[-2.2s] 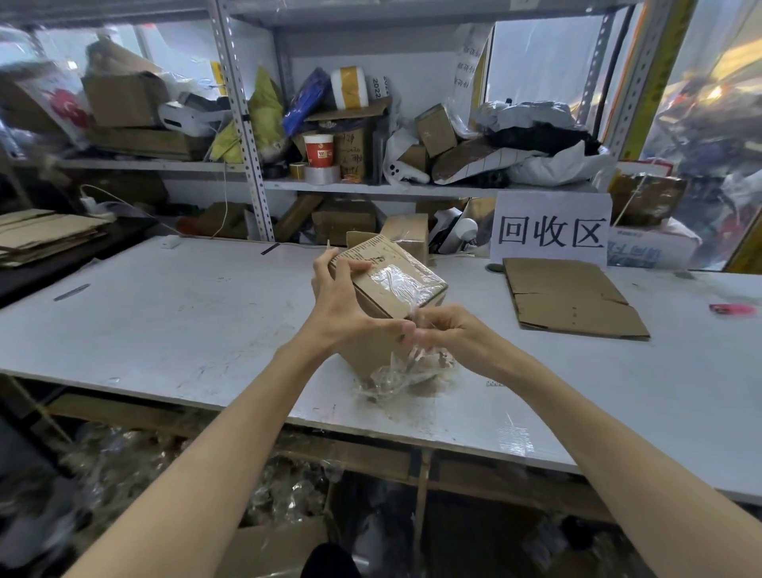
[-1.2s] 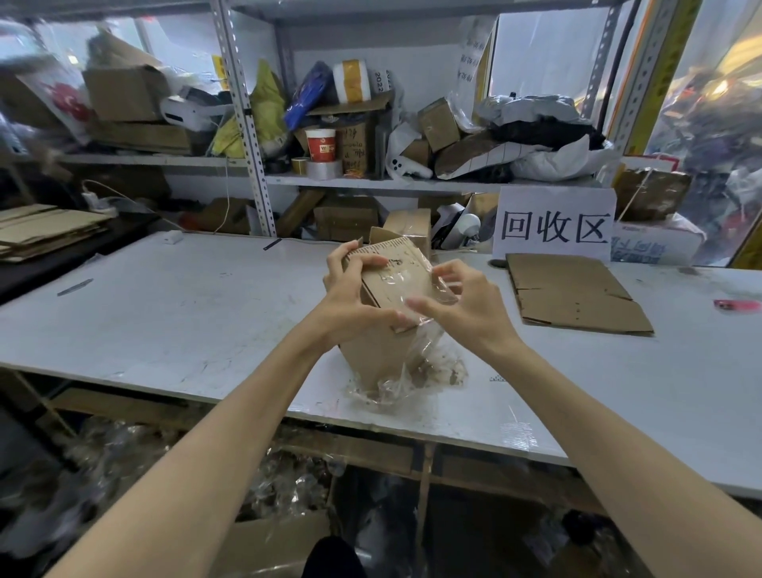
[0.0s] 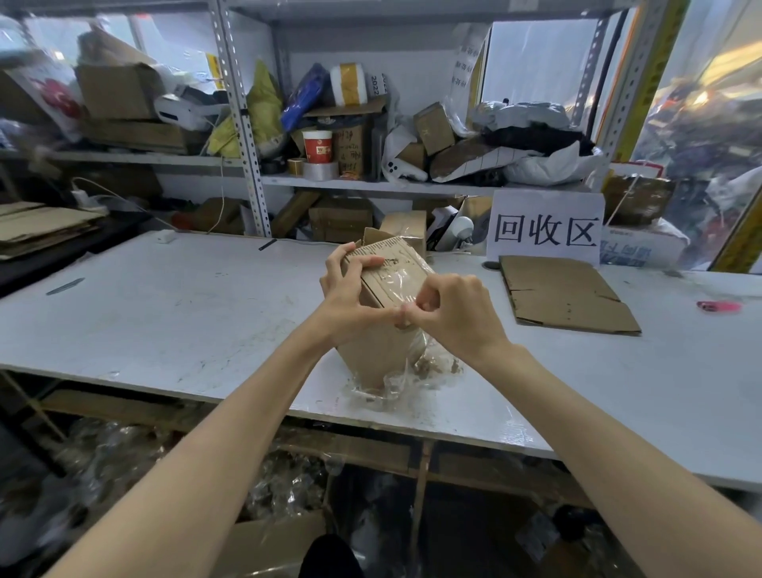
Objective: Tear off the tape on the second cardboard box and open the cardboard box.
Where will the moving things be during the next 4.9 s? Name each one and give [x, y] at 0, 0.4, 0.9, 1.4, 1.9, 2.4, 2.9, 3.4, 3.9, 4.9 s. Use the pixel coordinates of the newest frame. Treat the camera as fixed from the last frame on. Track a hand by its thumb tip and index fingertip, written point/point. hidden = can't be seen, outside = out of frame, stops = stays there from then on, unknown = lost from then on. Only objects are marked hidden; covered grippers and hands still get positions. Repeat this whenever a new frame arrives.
small brown cardboard box with torn surface: [385, 310] [384, 307] [390, 310] [381, 309] [386, 310] [392, 311] [395, 311] [399, 311] [371, 306] [360, 311]
crumpled clear packing tape: [407, 367] [404, 370] [409, 372] [413, 354] [415, 357] [421, 369] [425, 366] [419, 375] [413, 350] [406, 399]
left hand: [406, 311]/[387, 259] [421, 325]/[387, 259] [428, 330]/[388, 260] [401, 320]/[364, 258] [408, 324]/[379, 258] [410, 330]/[387, 261] [409, 333]/[389, 261] [398, 340]/[390, 266] [376, 315]/[348, 259] [365, 263]/[309, 248]
right hand: [405, 300]/[420, 305] [433, 284]/[430, 288] [416, 300]/[439, 298] [445, 307]/[458, 291] [451, 312]/[458, 307] [419, 306]/[444, 287] [467, 290]/[470, 299] [429, 261]/[430, 268] [448, 291]/[446, 290] [386, 330]/[397, 297]

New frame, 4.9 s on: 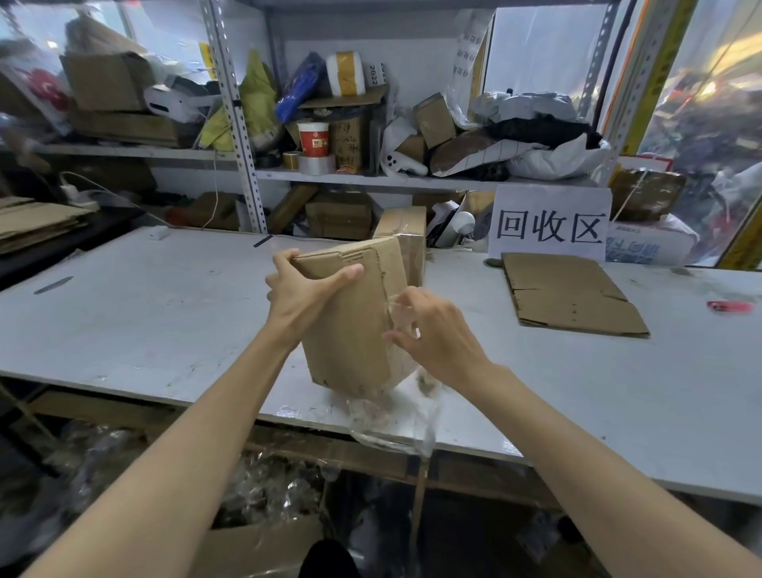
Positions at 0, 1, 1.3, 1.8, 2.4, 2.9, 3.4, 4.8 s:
small brown cardboard box with torn surface: [355, 316] [351, 314] [354, 309] [354, 306] [363, 306] [348, 303] stops
crumpled clear packing tape: [402, 411] [399, 398] [401, 398] [415, 395] [408, 390] [399, 390] [387, 384] [389, 388]
left hand: [359, 266]/[301, 249] [365, 299]/[297, 262] [365, 307]/[300, 260] [367, 301]/[307, 267] [384, 312]/[317, 267] [360, 292]/[298, 276] [369, 309]/[302, 279] [374, 307]/[301, 280]
right hand: [381, 337]/[394, 302] [395, 300]/[392, 293] [389, 315]/[394, 301] [413, 317]/[409, 294] [408, 313]/[415, 306] [411, 383]/[388, 308] [400, 327]/[384, 328] [418, 342]/[399, 349]

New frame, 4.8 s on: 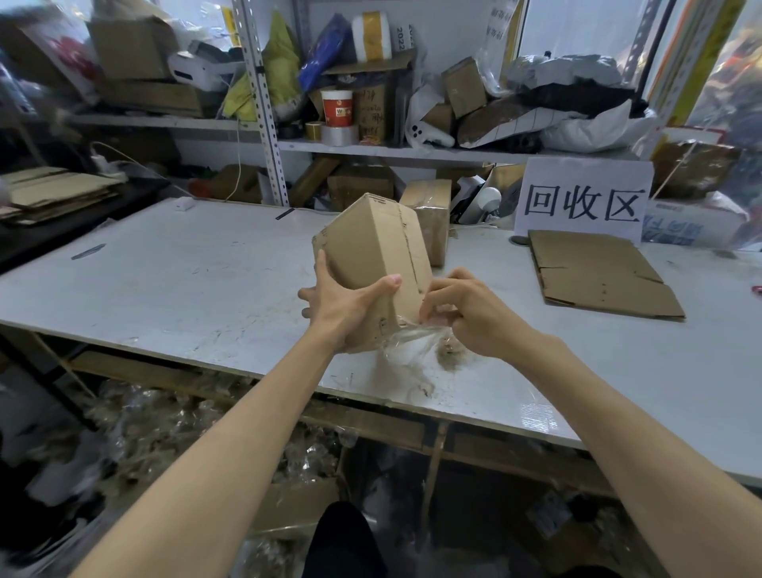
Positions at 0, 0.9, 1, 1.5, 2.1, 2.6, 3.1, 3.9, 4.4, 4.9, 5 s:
small brown cardboard box with torn surface: [373, 269] [364, 269] [364, 270] [366, 267] [360, 273] [367, 285] [362, 284] [373, 299] [381, 301] stops
crumpled clear packing tape: [411, 358] [414, 360] [413, 360] [409, 361] [402, 360] [402, 351] [414, 354] [455, 336] [455, 331] [448, 342] [450, 340]
left hand: [398, 277]/[324, 249] [397, 275]/[319, 256] [396, 274]/[317, 257] [397, 273]/[323, 254] [409, 288]/[329, 261] [377, 272]/[342, 246] [393, 270]/[359, 257] [375, 280]/[352, 265] [391, 284]/[365, 265] [390, 283]/[363, 264] [392, 283]/[357, 263]
right hand: [442, 314]/[421, 319] [399, 311]/[415, 299] [404, 308]/[405, 290] [408, 321]/[416, 319] [398, 317]/[424, 313] [421, 302]/[437, 281] [389, 299]/[420, 285] [484, 276]/[477, 268] [463, 267]/[458, 257] [465, 319]/[465, 327] [472, 317]/[469, 310]

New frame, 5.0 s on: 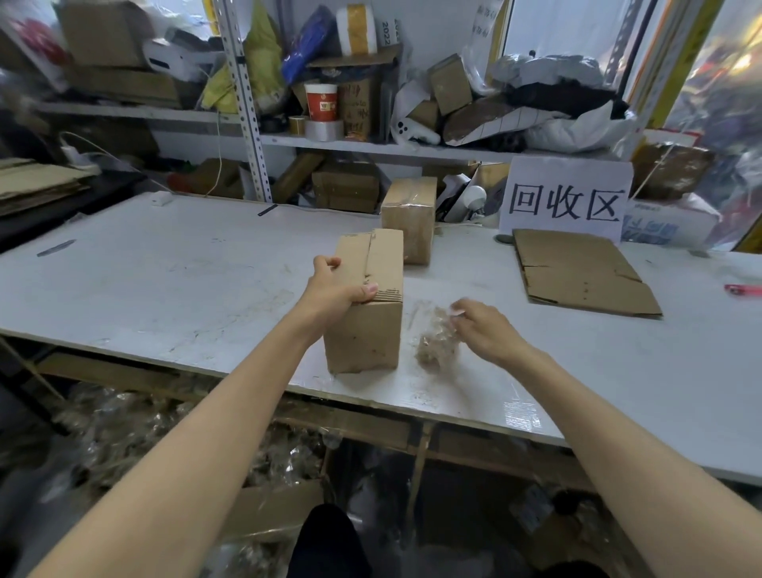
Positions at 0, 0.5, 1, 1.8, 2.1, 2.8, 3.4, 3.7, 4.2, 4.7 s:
small brown cardboard box with torn surface: [364, 301] [367, 306] [358, 213] [399, 241] [414, 231] [413, 195] [433, 229] [435, 224] [579, 209] [592, 253]
left hand: [376, 282]/[340, 260] [371, 308]/[341, 268] [304, 199]/[307, 195] [376, 250]/[330, 208] [357, 246]/[335, 190] [332, 193]/[329, 196] [383, 255]/[358, 163] [389, 233]/[356, 167] [476, 251]/[503, 220] [510, 248]/[500, 212]
right hand: [457, 316]/[454, 308] [362, 258]/[398, 269] [360, 263]/[392, 239] [450, 249]/[477, 216] [479, 244]/[487, 185] [510, 190]/[489, 200] [483, 229]/[500, 230] [516, 220]/[513, 232] [561, 184]/[557, 193] [643, 267]/[651, 249]

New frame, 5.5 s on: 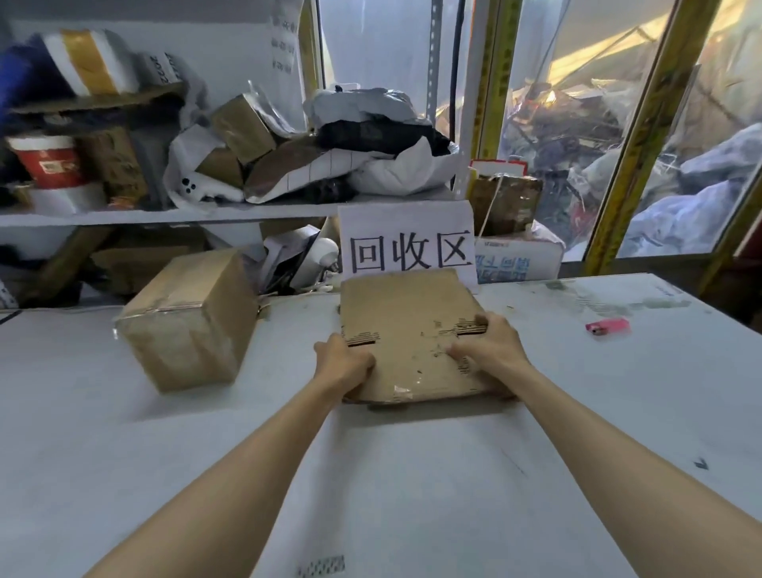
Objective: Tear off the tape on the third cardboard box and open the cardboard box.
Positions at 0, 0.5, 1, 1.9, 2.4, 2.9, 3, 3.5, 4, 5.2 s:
small brown cardboard box with torn surface: [417, 334] [428, 345] stops
small brown cardboard box with glossy tape: [190, 319] [190, 319] [190, 317] [89, 339] outside outside outside outside outside outside
left hand: [367, 358]/[353, 349] [386, 360]/[363, 339] [197, 335]/[200, 316] outside unknown
right hand: [445, 348]/[470, 318] [458, 352]/[474, 333] [322, 358]/[320, 350] [1, 430]/[44, 330] outside outside outside outside outside outside

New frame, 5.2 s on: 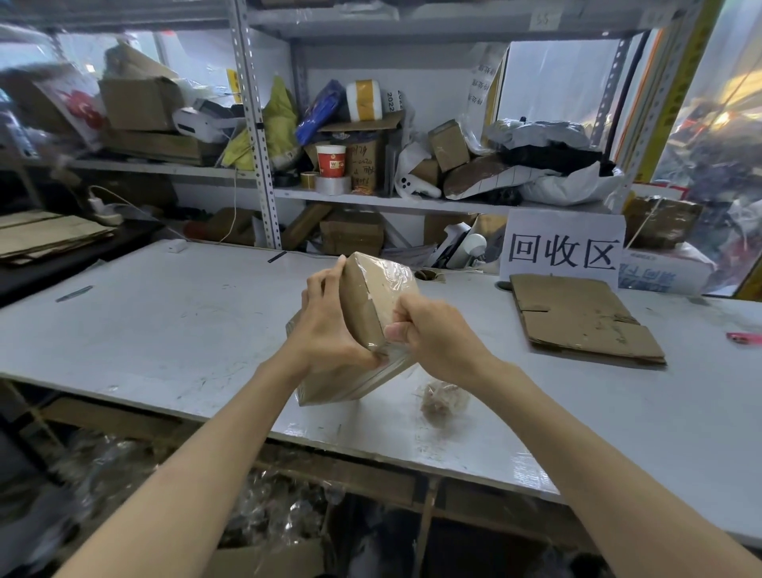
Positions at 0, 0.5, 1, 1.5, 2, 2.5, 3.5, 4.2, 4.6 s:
left hand: [390, 356]/[343, 255] [397, 356]/[340, 252] [383, 348]/[353, 261] [392, 344]/[349, 270] [401, 345]/[364, 269] [396, 320]/[367, 267] [388, 334]/[354, 277] [409, 332]/[367, 276] [403, 351]/[365, 272]
right hand: [384, 326]/[399, 329] [396, 314]/[392, 314] [412, 313]/[426, 317] [389, 316]/[403, 312] [397, 314]/[414, 306] [405, 297]/[412, 324] [387, 339]/[408, 333] [412, 329]/[430, 342] [411, 311]/[419, 312]

